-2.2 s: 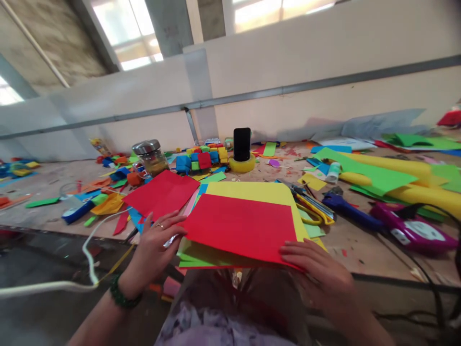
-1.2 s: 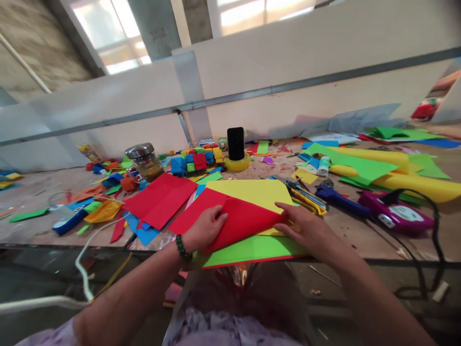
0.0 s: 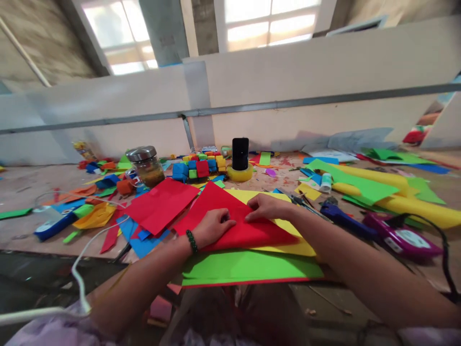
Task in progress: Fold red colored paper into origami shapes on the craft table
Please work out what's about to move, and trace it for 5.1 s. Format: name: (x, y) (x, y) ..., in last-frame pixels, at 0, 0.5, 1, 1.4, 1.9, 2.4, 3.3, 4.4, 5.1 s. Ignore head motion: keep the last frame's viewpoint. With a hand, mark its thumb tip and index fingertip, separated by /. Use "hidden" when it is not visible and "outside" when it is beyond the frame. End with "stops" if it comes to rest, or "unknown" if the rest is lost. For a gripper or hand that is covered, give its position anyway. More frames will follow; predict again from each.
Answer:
red paper sheet: (234, 223) (247, 202) (251, 225) (253, 226) (254, 229) (255, 230) (251, 231) (241, 214) (245, 216)
left hand: (236, 221)/(228, 224) (248, 185)/(245, 164) (255, 198)/(251, 200) (255, 198)/(257, 196) (254, 201)/(257, 196) (252, 199)/(255, 195) (251, 203)/(256, 198) (237, 179)/(234, 185) (239, 182)/(237, 188)
right hand: (245, 222)/(259, 216) (255, 195)/(268, 197) (261, 206)/(280, 209) (263, 206)/(285, 207) (264, 207)/(285, 209) (265, 209)/(283, 212) (262, 211)/(283, 212) (281, 160)/(277, 163) (301, 149)/(299, 158)

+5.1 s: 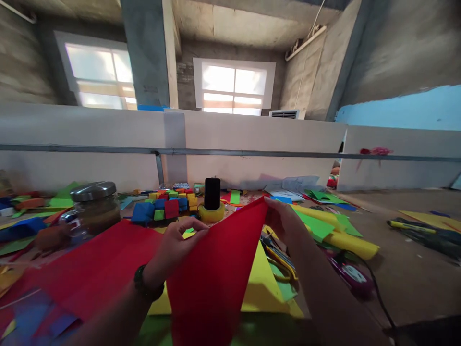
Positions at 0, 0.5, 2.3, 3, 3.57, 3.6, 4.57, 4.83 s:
red paper sheet: (216, 269) (220, 273) (212, 275) (213, 272) (212, 274) (211, 275) (204, 271) (204, 267)
left hand: (210, 228)/(207, 234) (213, 234)/(210, 241) (210, 238)/(207, 236) (212, 232)/(206, 240) (210, 235)/(203, 242) (210, 235)/(203, 242) (201, 233)/(199, 233) (201, 229)/(201, 231)

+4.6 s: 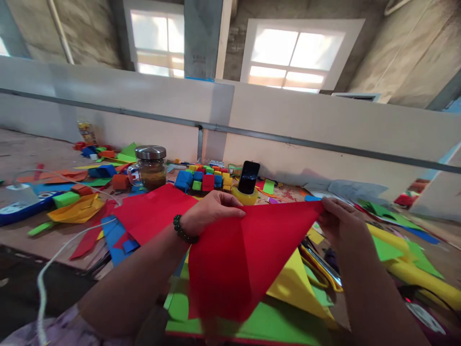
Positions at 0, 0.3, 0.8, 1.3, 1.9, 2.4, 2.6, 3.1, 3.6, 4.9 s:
red paper sheet: (243, 250) (243, 247) (241, 244) (243, 246) (243, 243) (223, 270) (206, 263) (193, 260) (195, 262) (206, 244)
left hand: (248, 215)/(243, 213) (249, 211)/(245, 212) (247, 207)/(248, 203) (250, 209)/(242, 199) (248, 208)/(245, 208) (239, 219)/(233, 217) (223, 229)/(220, 228) (213, 233)/(212, 232) (234, 236)/(239, 245) (227, 286)/(245, 272)
right hand: (318, 200)/(321, 203) (321, 199)/(323, 204) (318, 199)/(319, 203) (320, 199)/(323, 203) (321, 199)/(323, 204) (296, 209)/(301, 215) (267, 223)/(277, 228) (258, 233)/(263, 240) (258, 233)/(259, 235) (259, 233)/(260, 233)

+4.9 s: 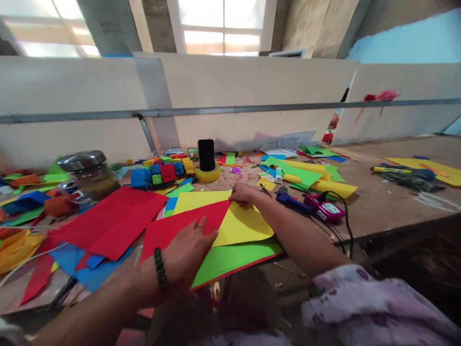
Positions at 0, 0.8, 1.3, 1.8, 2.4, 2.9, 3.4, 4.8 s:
red paper sheet: (180, 227) (183, 238) (184, 239) (200, 166) (200, 168) (204, 174) (203, 181) (200, 200)
left hand: (204, 249)/(218, 233) (176, 304)/(200, 270) (188, 299)/(201, 272) (157, 208)/(131, 186) (187, 184)/(181, 184) (187, 186)/(184, 187) (183, 182)/(182, 180) (161, 191)/(163, 190)
right hand: (226, 199)/(229, 199) (229, 198)/(233, 200) (206, 219)/(206, 205) (218, 176)/(214, 172) (218, 168)/(217, 172) (221, 166)/(226, 176) (218, 169)/(226, 179) (208, 195)/(217, 199)

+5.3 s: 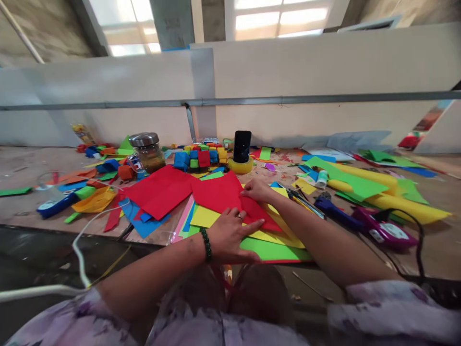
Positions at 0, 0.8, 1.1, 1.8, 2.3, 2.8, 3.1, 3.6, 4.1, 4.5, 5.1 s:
left hand: (264, 264)/(266, 221) (260, 265)/(260, 226) (249, 257)/(246, 222) (223, 211)/(215, 200) (262, 232)/(249, 226) (253, 233)/(254, 215) (255, 236)/(252, 218) (234, 234)/(230, 210) (216, 216)/(204, 201) (214, 216)/(207, 200) (228, 230)/(230, 212)
right hand: (239, 194)/(249, 198) (241, 193)/(251, 197) (240, 194)/(251, 197) (240, 193)/(249, 197) (245, 194)/(250, 194) (255, 220)/(252, 220) (263, 237)/(259, 234) (265, 239)/(259, 235) (264, 238)/(258, 235) (265, 237)/(256, 234) (258, 223)/(272, 209)

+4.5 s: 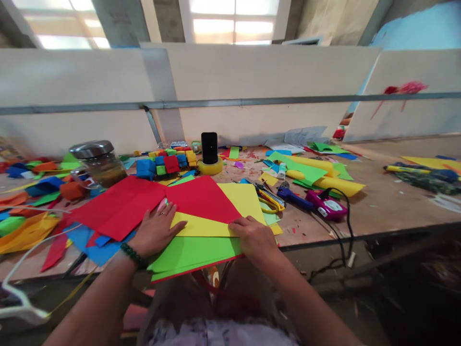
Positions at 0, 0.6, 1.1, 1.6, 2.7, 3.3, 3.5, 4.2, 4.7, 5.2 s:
red paper sheet: (200, 198) (201, 199) (207, 195) (200, 200) (217, 216) (213, 216) (212, 218) (208, 213) (218, 213) (219, 217)
left hand: (187, 222)/(179, 207) (202, 233)/(203, 215) (203, 237)/(204, 239) (203, 220)/(208, 212) (178, 213)/(182, 219) (176, 221)/(172, 222) (176, 221)/(174, 223) (173, 225)/(170, 225) (185, 219)/(180, 202) (207, 251)/(207, 225)
right hand: (237, 233)/(230, 231) (231, 220)/(242, 205) (230, 216)/(245, 221) (234, 230)/(229, 225) (246, 211)/(246, 213) (240, 211)/(239, 206) (239, 210)/(238, 204) (238, 211)/(240, 211) (237, 206)/(238, 209) (240, 210)/(240, 209)

